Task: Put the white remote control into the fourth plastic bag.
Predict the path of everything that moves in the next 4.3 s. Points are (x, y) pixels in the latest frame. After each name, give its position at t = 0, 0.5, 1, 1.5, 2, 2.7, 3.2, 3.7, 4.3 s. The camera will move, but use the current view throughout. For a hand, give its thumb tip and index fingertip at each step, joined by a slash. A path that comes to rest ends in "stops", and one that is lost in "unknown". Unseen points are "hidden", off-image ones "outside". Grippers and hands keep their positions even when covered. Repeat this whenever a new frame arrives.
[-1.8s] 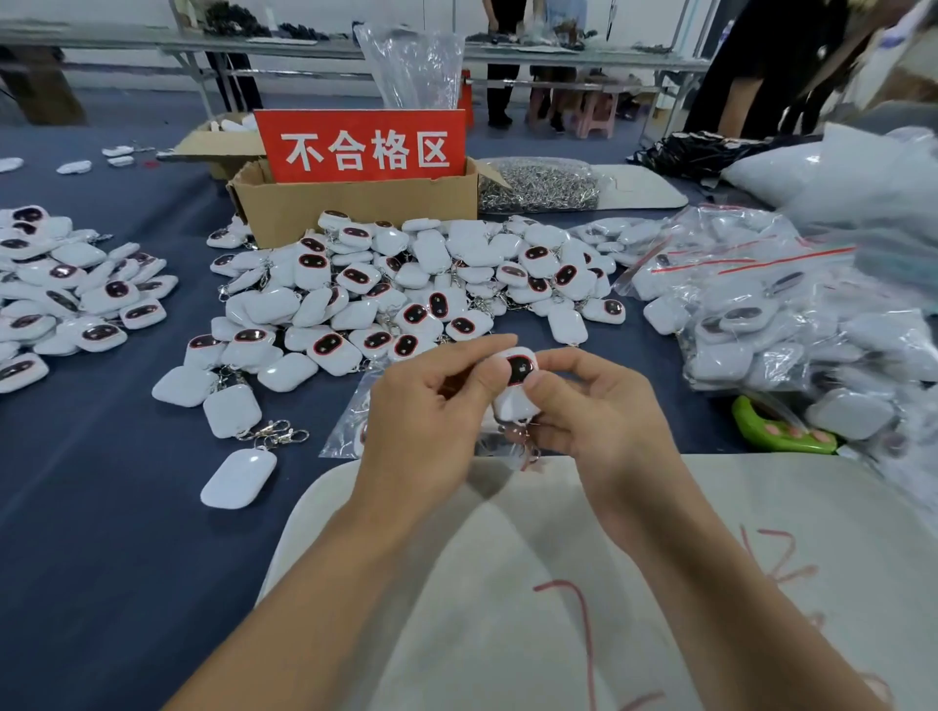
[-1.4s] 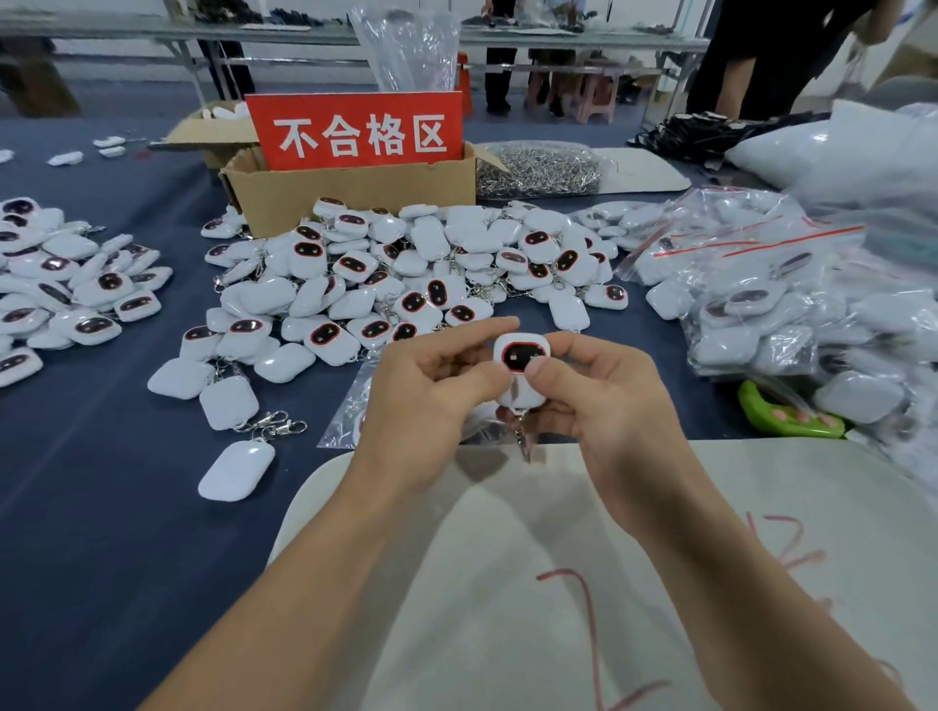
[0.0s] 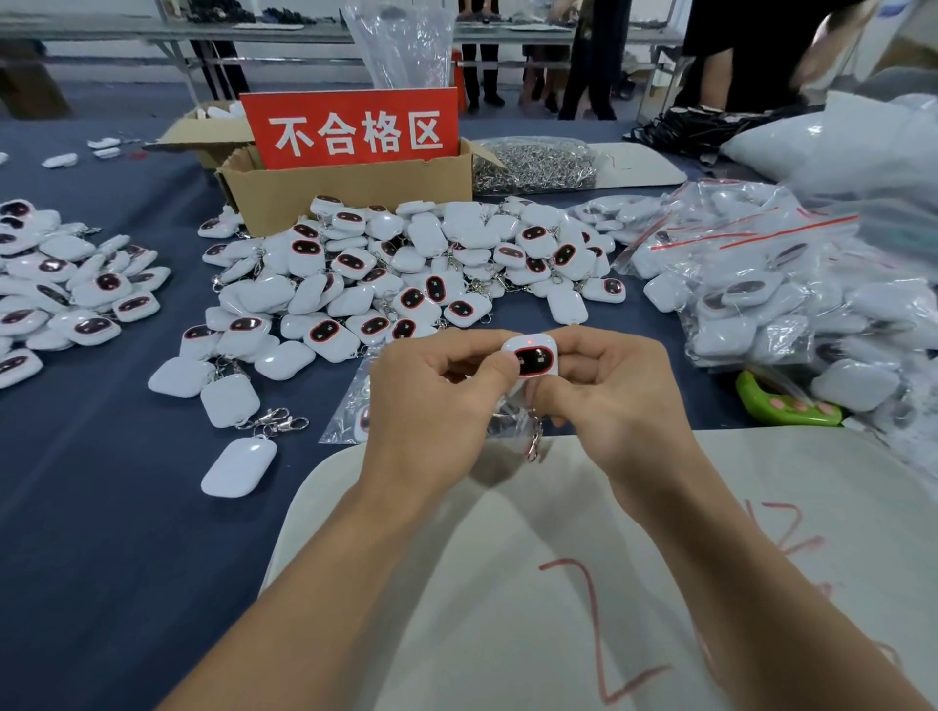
white keychain remote control: (531, 361) (553, 356) (538, 348) (578, 329) (577, 330) (582, 346) (542, 380) hidden hidden
white keychain remote control: (567, 305) (567, 305) (567, 305) (567, 305) (567, 305) (567, 305) (567, 305) (567, 305) (567, 325)
small clear zip bag of remotes: (425, 403) (425, 403) (425, 403) (425, 403) (425, 403) (441, 397) (431, 397) (435, 392) (444, 400)
left hand: (516, 349)/(539, 329) (516, 354)/(524, 339) (520, 358)/(531, 326) (371, 333)/(390, 290) (402, 402)/(449, 348) (491, 396)/(517, 360) (514, 383)/(517, 360) (440, 324)/(454, 287) (329, 322)/(342, 298)
right hand: (519, 391)/(514, 362) (555, 364)/(552, 346) (573, 321)/(540, 338) (597, 316)/(589, 357) (592, 317)/(587, 357) (598, 335)/(600, 373) (553, 375)/(570, 407) (544, 369)/(527, 374) (556, 337)/(547, 324)

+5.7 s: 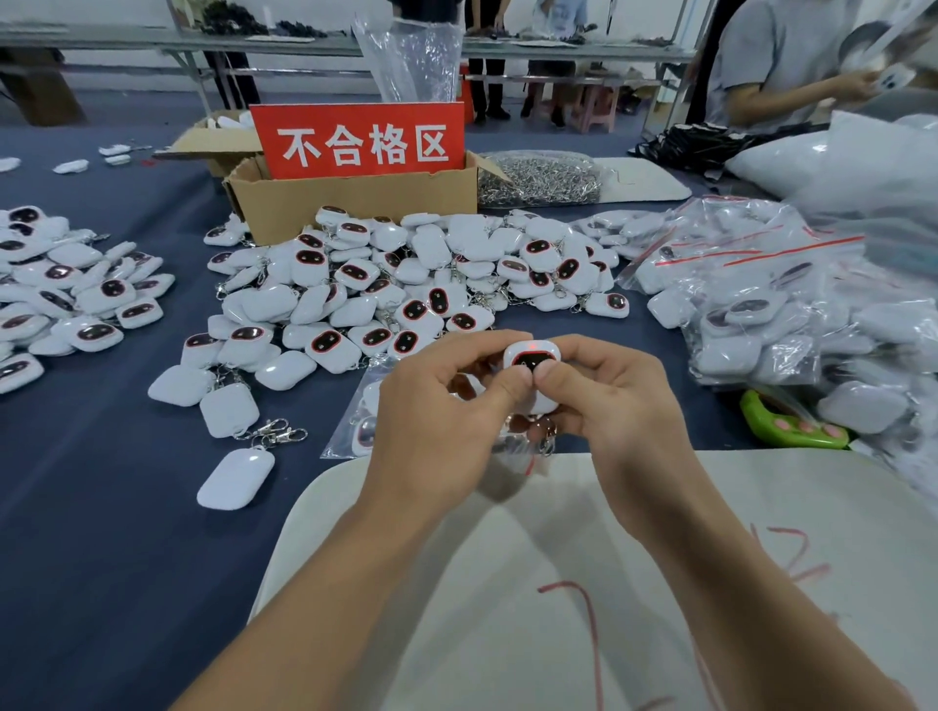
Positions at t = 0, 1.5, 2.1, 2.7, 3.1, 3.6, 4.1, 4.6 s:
white keychain remote control: (532, 372) (533, 367) (552, 344) (521, 375) hidden hidden hidden hidden
white keychain remote control: (469, 321) (469, 321) (469, 321) (469, 321) (469, 321) (469, 321) (496, 331) (552, 346)
left hand: (525, 367)/(538, 331) (520, 372)/(530, 346) (505, 350)/(510, 377) (522, 384)/(502, 418) (309, 318)/(342, 342) (397, 391)/(410, 360) (426, 379)/(432, 332) (419, 404)/(465, 351)
right hand: (537, 373)/(510, 366) (556, 365)/(559, 348) (573, 331)/(563, 365) (530, 411)/(495, 406) (607, 387)/(569, 369) (538, 329)/(507, 304) (488, 349)/(493, 328) (571, 364)/(539, 332)

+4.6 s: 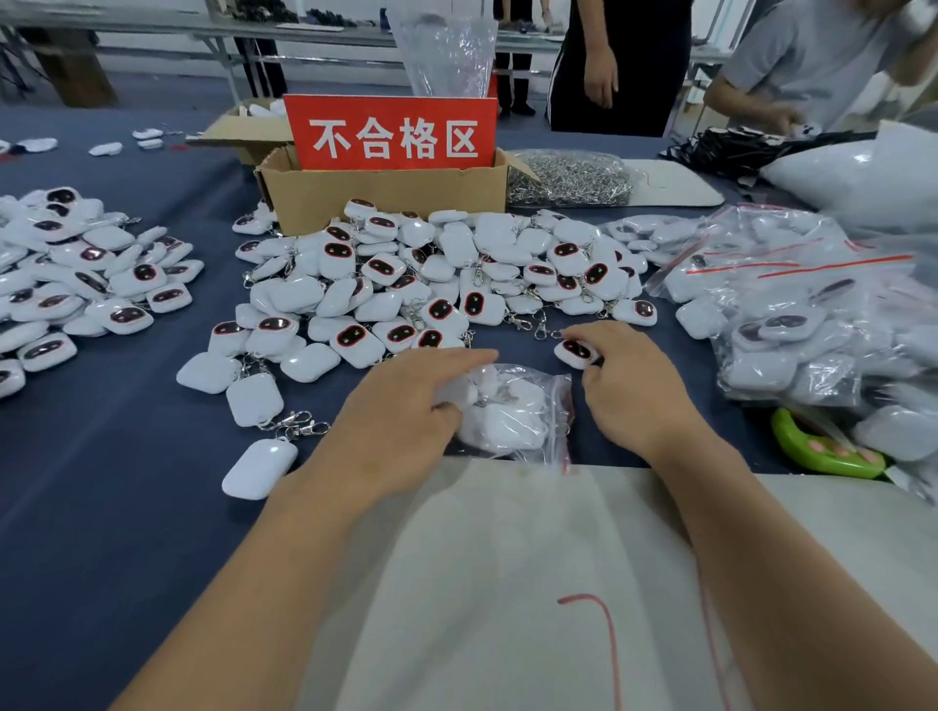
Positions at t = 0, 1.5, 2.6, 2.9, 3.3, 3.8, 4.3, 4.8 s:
white keychain remote control: (579, 352) (649, 359) (638, 373) (634, 376) (629, 377) (599, 389) (594, 397) (586, 390)
left hand: (442, 404)/(490, 353) (353, 353)/(395, 279) (398, 396)/(443, 324) (446, 367)/(474, 359) (514, 395)/(529, 371) (548, 391)/(569, 358) (559, 382)/(585, 351) (566, 389)/(584, 347)
right hand: (596, 371)/(564, 337) (618, 356)/(625, 363) (637, 361)/(604, 361) (631, 364)/(603, 364) (628, 367)/(598, 367) (586, 375)/(562, 382) (575, 390)/(540, 392) (563, 415)/(541, 396)

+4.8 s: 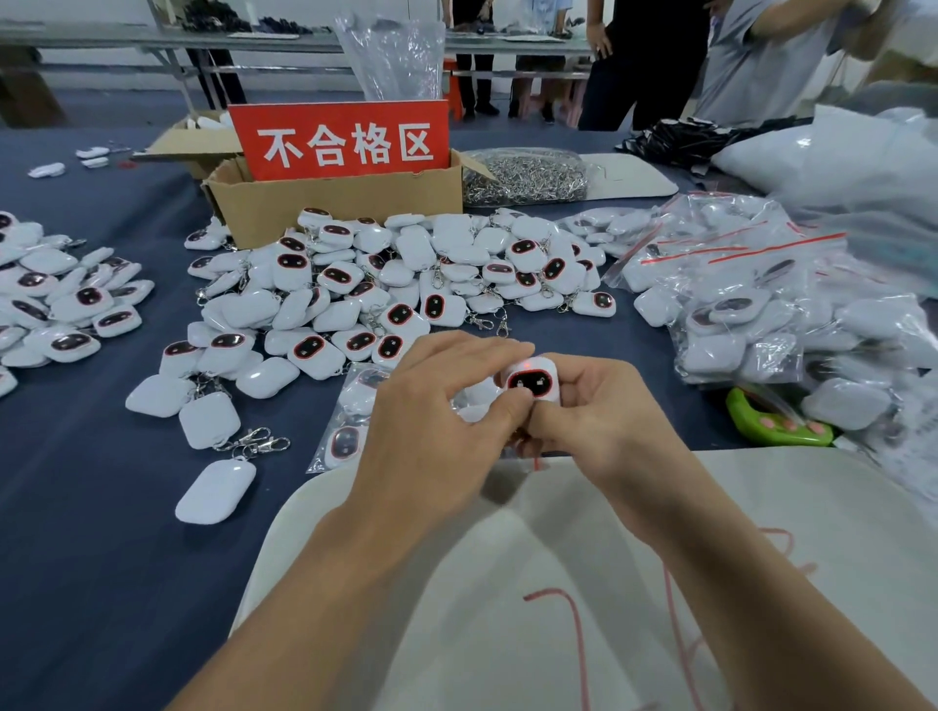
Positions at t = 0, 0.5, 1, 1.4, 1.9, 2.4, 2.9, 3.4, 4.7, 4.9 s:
white keychain remote control: (532, 386) (524, 370) (523, 379) (567, 383) (516, 375) hidden hidden hidden hidden hidden
left hand: (520, 386)/(535, 342) (498, 397)/(505, 345) (503, 353)/(514, 392) (521, 386)/(488, 403) (513, 384)/(504, 410) (501, 378)/(502, 399) (401, 380)/(416, 371) (392, 466)/(443, 382) (441, 457)/(473, 387) (482, 439)/(499, 392)
right hand: (521, 411)/(497, 395) (526, 381)/(526, 362) (540, 364)/(535, 395) (577, 360)/(584, 402) (525, 398)/(515, 418) (527, 418)/(512, 429) (566, 368)/(548, 357) (495, 338)/(484, 299) (502, 321)/(489, 285) (501, 324)/(489, 296)

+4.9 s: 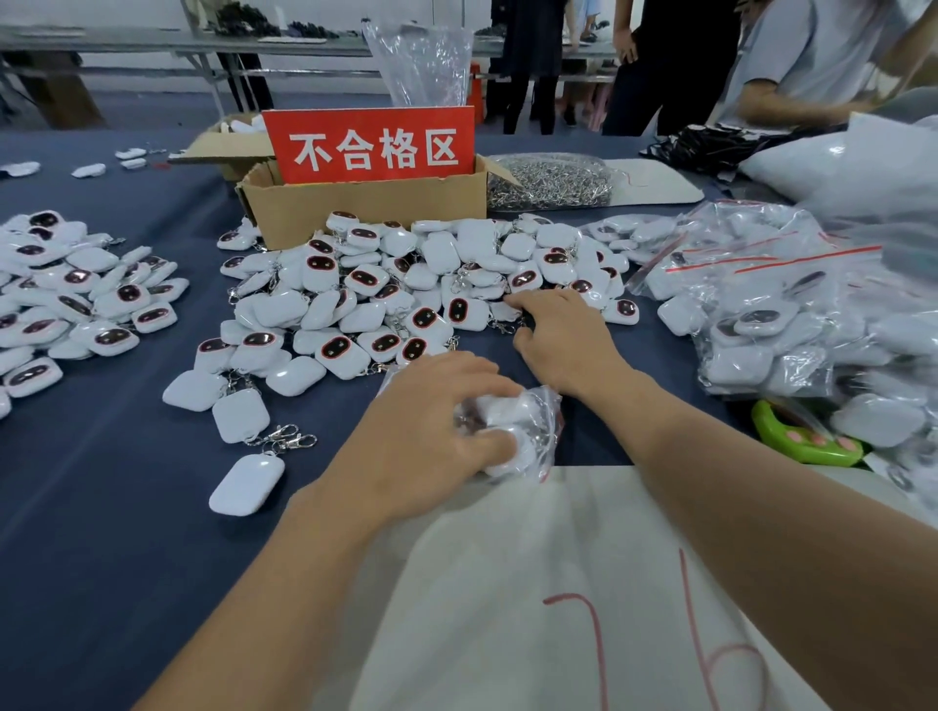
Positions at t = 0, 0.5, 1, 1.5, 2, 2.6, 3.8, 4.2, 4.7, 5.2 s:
white keychain remote control: (506, 311) (525, 333) (637, 370) (637, 440) (622, 417) (558, 405) (558, 409) (556, 394) (550, 384) (539, 418)
small clear zip bag of remotes: (460, 425) (455, 434) (450, 440) (450, 440) (450, 440) (450, 440) (450, 440) (450, 440) (450, 440) (437, 428)
left hand: (504, 444)/(522, 397) (516, 464)/(521, 381) (383, 355)/(414, 317) (358, 363)/(406, 330) (373, 363)/(422, 335) (523, 378)/(541, 357) (546, 389)/(563, 354) (526, 394)/(528, 357) (542, 378)/(541, 378) (520, 401)/(494, 428)
right hand: (523, 329)/(511, 301) (520, 341)/(511, 316) (652, 366)/(631, 364) (642, 419)/(611, 373) (613, 412)/(605, 403) (553, 401)/(518, 391) (540, 429)/(520, 405) (566, 397)/(564, 387) (568, 379)/(568, 383) (555, 420)/(556, 432)

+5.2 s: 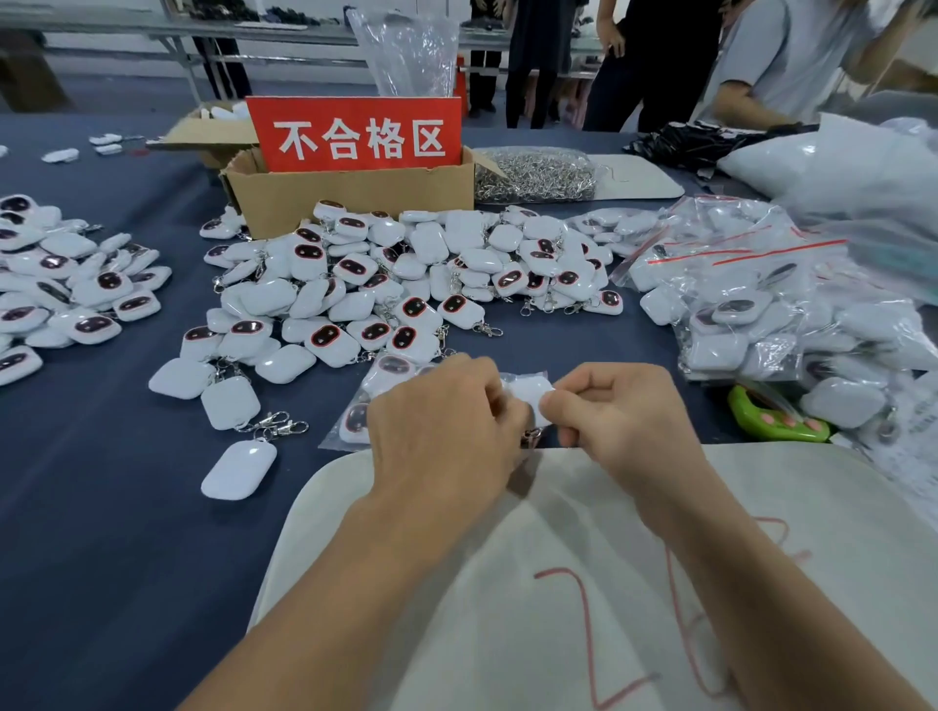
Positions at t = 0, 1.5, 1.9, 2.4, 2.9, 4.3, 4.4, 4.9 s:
white keychain remote control: (462, 311) (462, 311) (462, 311) (458, 309) (545, 358) (549, 422) (551, 416) (539, 409)
small clear zip bag of remotes: (432, 408) (428, 409) (418, 405) (386, 400) (378, 424) stops
left hand: (510, 385)/(485, 412) (517, 398)/(476, 426) (486, 363)/(473, 395) (405, 312)/(412, 354) (459, 415)/(478, 395) (498, 404)/(546, 396) (503, 409)/(550, 390) (541, 386)/(542, 382)
right hand: (543, 405)/(545, 415) (519, 418)/(521, 441) (497, 420)/(486, 434) (472, 354)/(471, 293) (562, 372)/(557, 350) (530, 423)/(511, 444) (533, 420)/(518, 448) (533, 442)/(511, 437)

